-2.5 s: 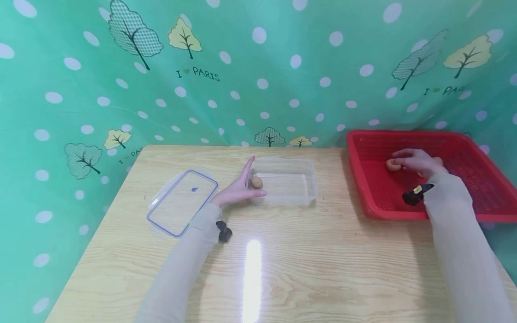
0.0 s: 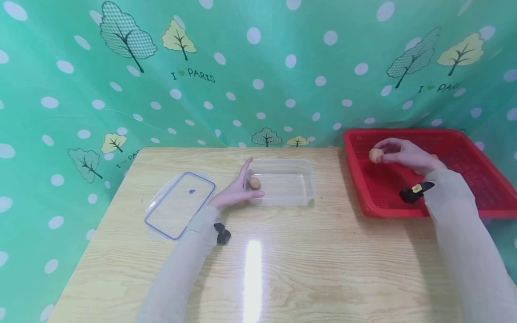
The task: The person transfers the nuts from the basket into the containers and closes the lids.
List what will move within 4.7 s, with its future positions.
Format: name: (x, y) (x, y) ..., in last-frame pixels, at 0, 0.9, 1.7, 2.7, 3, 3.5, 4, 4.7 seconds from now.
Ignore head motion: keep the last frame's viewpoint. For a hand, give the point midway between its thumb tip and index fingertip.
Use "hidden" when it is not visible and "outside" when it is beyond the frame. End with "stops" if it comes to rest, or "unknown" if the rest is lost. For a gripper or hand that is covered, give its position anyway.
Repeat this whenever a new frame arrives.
walnut: (376, 155) (373, 148) (357, 147) (319, 152) (307, 157) (293, 163) (284, 169) (269, 175)
right hand: (377, 157) (374, 148) (357, 143) (318, 150) (306, 155) (291, 161) (280, 168) (264, 174)

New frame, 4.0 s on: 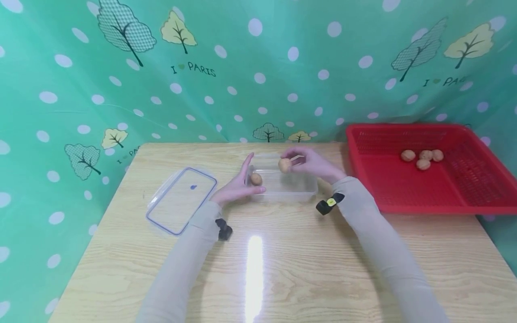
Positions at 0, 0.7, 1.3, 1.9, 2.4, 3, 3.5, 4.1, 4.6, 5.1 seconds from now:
walnut: (285, 165) (270, 171) (264, 171) (260, 170) stops
right hand: (282, 164) (265, 171) (263, 171) (262, 174) (263, 174) (271, 175) (277, 176) (289, 173) (300, 169) (312, 161)

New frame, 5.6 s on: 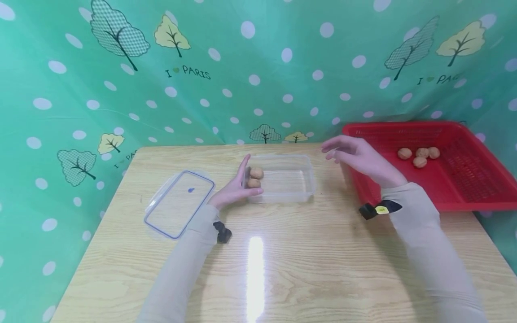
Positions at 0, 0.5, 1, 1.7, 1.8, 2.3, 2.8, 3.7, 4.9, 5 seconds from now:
walnut: (405, 153) (405, 153) (405, 153) (405, 153) (405, 153) (405, 153) (405, 153) (405, 153) (389, 159) (388, 159)
right hand: (324, 151) (342, 142) (351, 139) (364, 137) (366, 138) (376, 139) (386, 141) (405, 144) (392, 160) (391, 161)

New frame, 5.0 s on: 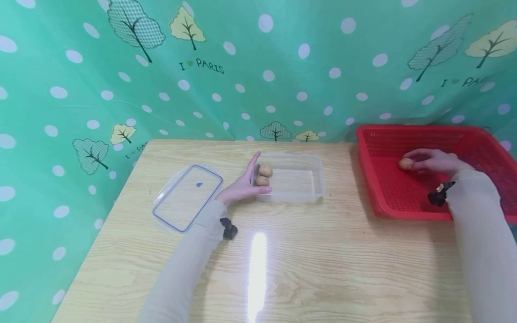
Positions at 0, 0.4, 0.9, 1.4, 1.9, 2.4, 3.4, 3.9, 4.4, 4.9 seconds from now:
walnut: (406, 163) (400, 162) (396, 152) (385, 148) (379, 146) (371, 146) (328, 164) (313, 172) (297, 180) (287, 183)
right hand: (407, 165) (402, 162) (399, 154) (388, 147) (381, 144) (372, 145) (328, 162) (312, 171) (297, 179) (284, 184)

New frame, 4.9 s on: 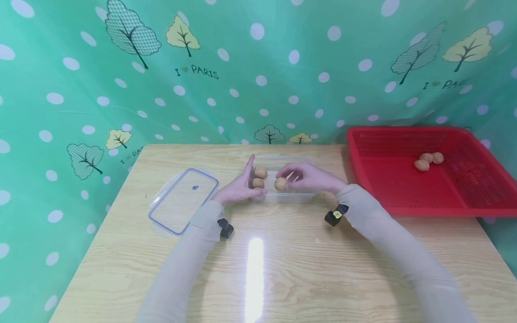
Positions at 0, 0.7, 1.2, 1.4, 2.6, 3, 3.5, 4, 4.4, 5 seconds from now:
walnut: (281, 183) (272, 187) (273, 191) stops
right hand: (278, 184) (270, 187) (269, 192) (269, 191) (272, 184) (280, 181) (292, 176) (307, 169) (323, 162) (345, 151)

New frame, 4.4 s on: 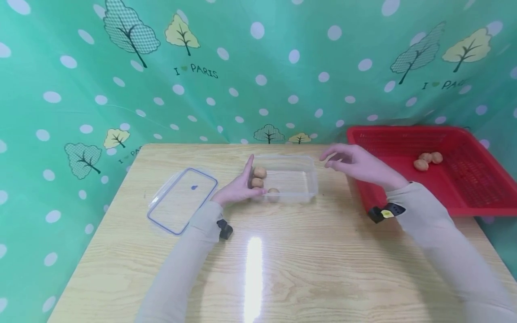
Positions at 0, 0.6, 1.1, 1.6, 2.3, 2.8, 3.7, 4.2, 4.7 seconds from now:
right hand: (323, 162) (344, 150) (358, 144) (372, 144) (388, 147) (398, 149) (417, 153) (424, 158) (417, 168)

